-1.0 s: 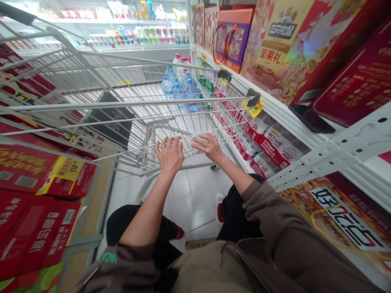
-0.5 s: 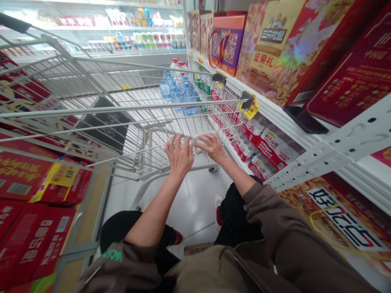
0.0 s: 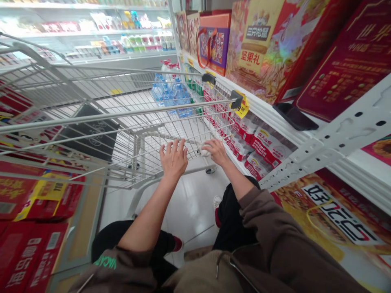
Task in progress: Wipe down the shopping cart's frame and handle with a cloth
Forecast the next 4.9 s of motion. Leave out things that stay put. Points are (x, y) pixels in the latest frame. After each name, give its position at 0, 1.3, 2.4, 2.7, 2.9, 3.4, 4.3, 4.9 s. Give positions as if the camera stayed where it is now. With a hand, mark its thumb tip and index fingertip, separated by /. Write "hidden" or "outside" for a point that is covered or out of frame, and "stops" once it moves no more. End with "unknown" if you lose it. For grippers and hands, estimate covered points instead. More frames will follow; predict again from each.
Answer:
metal wire shopping cart: (129, 129) (139, 126) (131, 126) (121, 124) (105, 129) (100, 142) (62, 148) outside
white cloth: (206, 150) (222, 139) (228, 124) (221, 105) (184, 108) (102, 126) outside hidden
left hand: (186, 149)/(184, 139) (201, 145)/(202, 133) (197, 148)/(201, 135) (185, 142)/(189, 134) (139, 131)/(138, 115) (65, 132)/(81, 127) unknown
right hand: (212, 150)/(202, 149) (224, 143)/(224, 134) (228, 131)/(234, 119) (223, 116)/(219, 98) (200, 119)/(186, 104) (126, 132)/(100, 111) outside unknown

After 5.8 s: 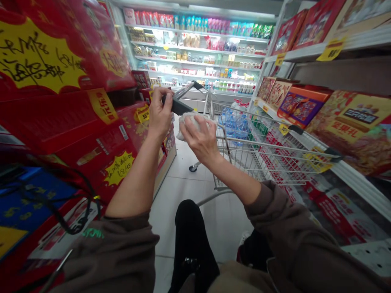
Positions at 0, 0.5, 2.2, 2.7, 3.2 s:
metal wire shopping cart: (229, 151) (231, 149) (237, 144) hidden hidden
white cloth: (189, 126) (199, 142) (217, 108) (210, 116) (204, 117)
left hand: (171, 93)/(172, 96) (173, 111)/(180, 109) (193, 119)/(198, 118) unknown
right hand: (190, 136)/(179, 126) (198, 152)/(188, 146) (221, 117)/(211, 102) (219, 112)/(203, 109) (209, 116)/(197, 114)

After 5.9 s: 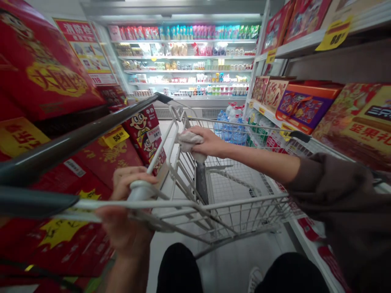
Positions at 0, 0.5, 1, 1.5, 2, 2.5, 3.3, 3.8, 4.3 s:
metal wire shopping cart: hidden hidden (232, 203) (230, 201) (230, 194) hidden (258, 178) (277, 183) (276, 180)
white cloth: (189, 140) (248, 204) (268, 182) (263, 164) (277, 150) (345, 160) outside outside (388, 144)
right hand: (194, 146)/(182, 138) (263, 208)/(235, 208) (275, 191)/(261, 180) (268, 171)/(259, 161) (281, 157)/(277, 148) (341, 174)/(341, 143) outside (327, 167)/(350, 114) (365, 174)/(380, 126)

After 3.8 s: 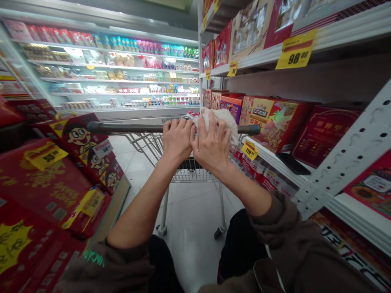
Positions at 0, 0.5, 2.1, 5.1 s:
white cloth: (219, 125) (218, 126) (232, 122) (211, 121)
left hand: (195, 127)/(193, 130) (185, 125)/(181, 124) (164, 132)/(157, 133) (123, 131)/(123, 137)
right hand: (200, 138)/(201, 116) (215, 139)/(215, 119) (229, 127)/(226, 117) (209, 137)/(202, 117)

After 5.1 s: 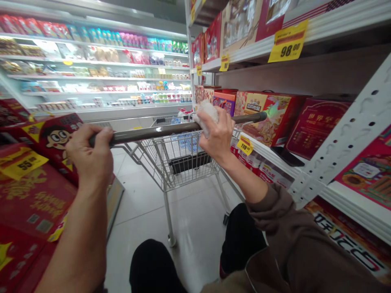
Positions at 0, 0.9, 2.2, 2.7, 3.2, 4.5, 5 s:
metal wire shopping cart: (186, 151) (177, 155) (184, 151) (184, 150) (166, 158) (165, 156) (170, 154)
white cloth: (206, 116) (219, 117) (219, 115) (207, 114) (173, 157) (184, 140) (200, 137)
left hand: (109, 130)/(111, 137) (188, 149)/(177, 135) (176, 149)/(176, 137) (145, 155)/(127, 146) (145, 180)/(114, 172) (149, 168)/(149, 150) (160, 159)/(161, 142)
right hand: (205, 133)/(197, 112) (221, 130)/(210, 114) (221, 130)/(212, 113) (212, 117)/(204, 108) (174, 165)/(165, 156) (182, 151)/(173, 136) (195, 146)/(193, 131)

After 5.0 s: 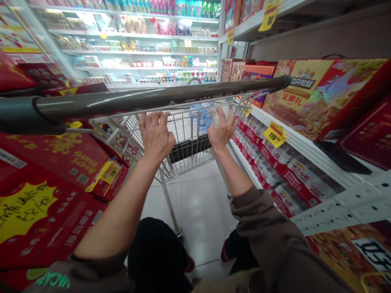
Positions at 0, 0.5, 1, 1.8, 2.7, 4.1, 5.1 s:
metal wire shopping cart: (182, 130) (181, 130) (181, 129) (183, 126) (184, 126) (178, 131) (170, 135)
white cloth: (220, 114) (209, 114) (208, 126) (229, 115) (221, 131) (207, 135) (190, 137)
left hand: (170, 134)/(173, 114) (183, 133)/(191, 114) (192, 125)/(198, 109) (210, 128)/(219, 108) (214, 124)/(216, 110) (179, 130)/(186, 114) (139, 135)/(165, 118)
right hand: (213, 126)/(213, 106) (212, 126)/(207, 108) (209, 137)/(203, 127) (224, 126)/(223, 114) (219, 135)/(216, 128) (206, 140)/(200, 132) (189, 146)/(180, 138)

